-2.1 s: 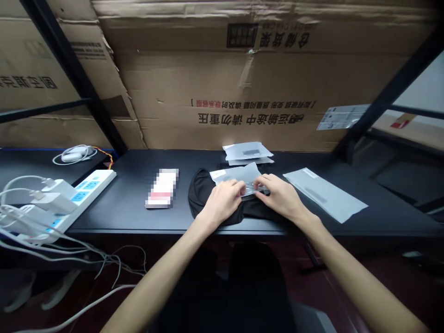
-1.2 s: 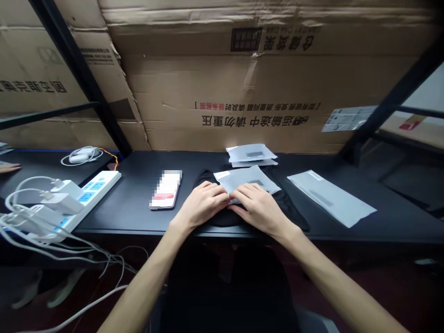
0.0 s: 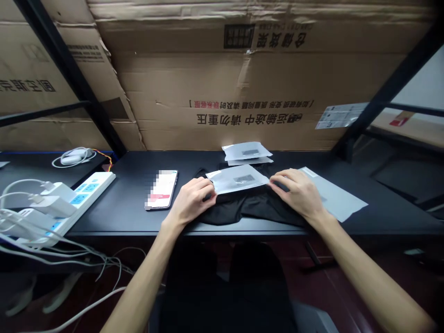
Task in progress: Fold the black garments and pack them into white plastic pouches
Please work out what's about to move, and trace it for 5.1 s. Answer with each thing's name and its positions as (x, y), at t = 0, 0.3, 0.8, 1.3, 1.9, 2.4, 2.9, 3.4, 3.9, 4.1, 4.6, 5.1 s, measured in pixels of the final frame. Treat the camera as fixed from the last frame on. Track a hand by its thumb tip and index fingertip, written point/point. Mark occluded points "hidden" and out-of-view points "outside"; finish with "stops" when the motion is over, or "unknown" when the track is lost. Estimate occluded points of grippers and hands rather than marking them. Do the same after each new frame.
white plastic pouch: (239, 179) (239, 179) (230, 179) (241, 140) (244, 144) (246, 146) stops
black garment: (243, 203) (243, 203) (243, 203) (243, 203) (243, 203) (243, 203) (243, 203) (238, 195) (239, 195) (239, 195) (237, 200) (236, 200)
left hand: (215, 193)/(214, 199) (215, 193)/(216, 196) (219, 195)/(220, 195) (209, 194)/(213, 183) (215, 201)/(215, 184) (214, 202)/(214, 185) (217, 186)/(216, 179) (220, 167)/(221, 162) (216, 166)/(220, 165) (214, 168)/(218, 166) (209, 182)/(213, 185) (200, 173)/(208, 175)
right hand: (270, 184)/(269, 185) (262, 189)/(258, 179) (246, 184)/(229, 175) (256, 143)/(247, 130) (244, 146)/(237, 139) (237, 156)/(237, 143) (266, 158)/(264, 161) (260, 168)/(264, 166) (265, 168)/(264, 166) (269, 168)/(267, 169) (273, 187)/(269, 188) (275, 186)/(272, 186)

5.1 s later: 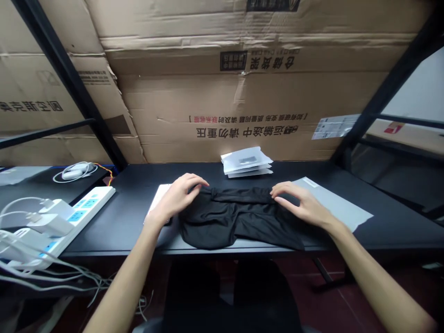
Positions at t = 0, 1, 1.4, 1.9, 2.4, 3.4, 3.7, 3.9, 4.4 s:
black garment: (237, 216) (240, 225) (243, 209) (239, 203) (236, 203) (258, 203) (266, 196) (268, 197) (260, 200)
left hand: (201, 186)/(209, 188) (189, 251)/(196, 243) (190, 208)/(191, 213) (196, 190)/(194, 195) (200, 196)/(195, 198) (237, 188)/(237, 179) (256, 194)/(252, 183) (261, 195)/(257, 189) (231, 193)/(226, 190)
right hand: (277, 198)/(274, 198) (309, 246)/(300, 239) (298, 203)/(297, 202) (276, 192)/(275, 192) (245, 207)/(251, 185) (244, 219)/(256, 200) (250, 220)/(256, 201) (257, 220)/(260, 198) (244, 223)/(249, 198)

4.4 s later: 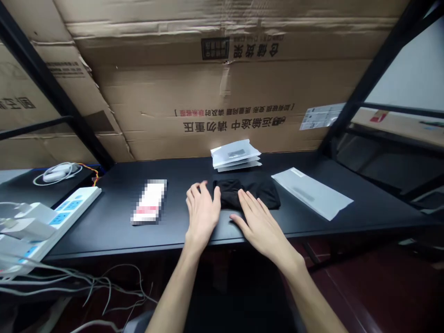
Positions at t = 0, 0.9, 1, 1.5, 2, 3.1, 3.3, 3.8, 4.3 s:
black garment: (246, 192) (244, 190) (249, 192) (248, 201) (240, 204) (240, 204) (240, 203) (241, 204) (257, 202)
white plastic pouch: (312, 192) (312, 192) (312, 192) (310, 187) (246, 161) (227, 184) (221, 185) (217, 185) (214, 187)
left hand: (218, 188)/(214, 185) (236, 198)/(241, 179) (242, 202)/(247, 182) (251, 213)/(250, 191) (236, 177)/(242, 165) (232, 191)/(239, 190) (230, 193)/(239, 192) (225, 196)/(232, 188) (217, 198)/(223, 195)
right hand: (231, 216)/(237, 191) (246, 213)/(239, 199) (254, 212)/(244, 204) (302, 195)/(301, 196) (258, 175)/(255, 174) (253, 214)/(251, 204) (245, 204)/(246, 197) (238, 192)/(241, 187) (259, 193)/(256, 189)

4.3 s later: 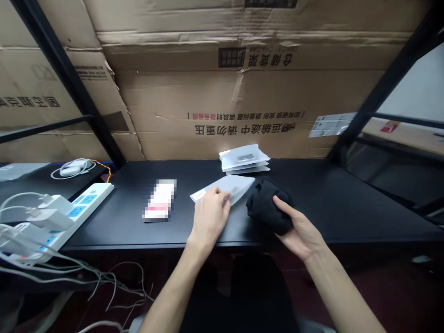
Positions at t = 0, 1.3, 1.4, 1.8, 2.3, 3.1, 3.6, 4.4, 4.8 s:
black garment: (269, 205) (254, 215) (254, 216) (252, 214) (249, 213) hidden hidden hidden hidden
white plastic pouch: (225, 189) (229, 190) (233, 189) (239, 192) (240, 199) (228, 201) (231, 200) (227, 203) (232, 201)
left hand: (227, 200)/(232, 197) (244, 203)/(249, 200) (246, 204)/(252, 201) (250, 209)/(257, 204) (240, 207)/(246, 203) (213, 223)/(219, 224) (212, 223)/(213, 226) (211, 227)/(212, 231) (208, 223)/(208, 226)
right hand: (270, 196)/(266, 193) (252, 203)/(248, 196) (252, 203)/(250, 197) (242, 192)/(247, 193) (268, 219)/(260, 214) (237, 212)/(233, 209) (219, 226)/(212, 227) (253, 210)/(248, 211) (272, 204)/(269, 204)

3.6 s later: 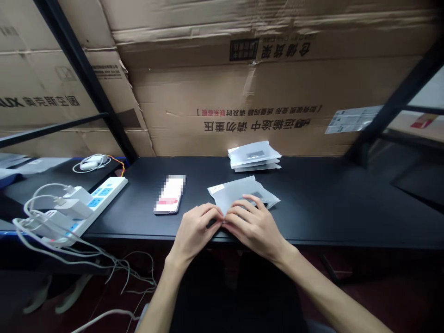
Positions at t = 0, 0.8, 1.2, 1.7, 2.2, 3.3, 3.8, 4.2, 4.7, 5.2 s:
white plastic pouch: (241, 196) (237, 199) (242, 198) (238, 204) (254, 141) (257, 148) stops
left hand: (221, 218)/(222, 221) (220, 222)/(221, 227) (217, 218)/(217, 222) (221, 220)/(215, 222) (220, 211)/(224, 198) (223, 208)/(222, 193) (221, 202)/(220, 190) stops
right hand: (228, 222)/(221, 223) (263, 208)/(258, 208) (283, 202)/(280, 202) (265, 211)/(242, 197) (276, 150)/(260, 136) (251, 184)/(251, 165) (259, 207)/(259, 191) stops

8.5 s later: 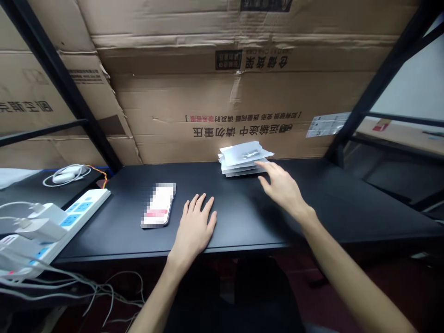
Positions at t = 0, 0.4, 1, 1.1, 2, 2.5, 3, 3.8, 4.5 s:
white plastic pouch: (246, 153) (243, 152) (234, 155) (234, 176) (231, 198) (224, 195) (226, 199) (239, 200) (236, 209)
right hand: (262, 176)/(255, 163) (251, 159)/(241, 150) (254, 162)/(241, 147) (253, 178)/(237, 165) (267, 211)/(259, 204) (253, 218)/(248, 220) (262, 213)/(258, 220) (270, 216)/(271, 219) (258, 233)/(255, 239)

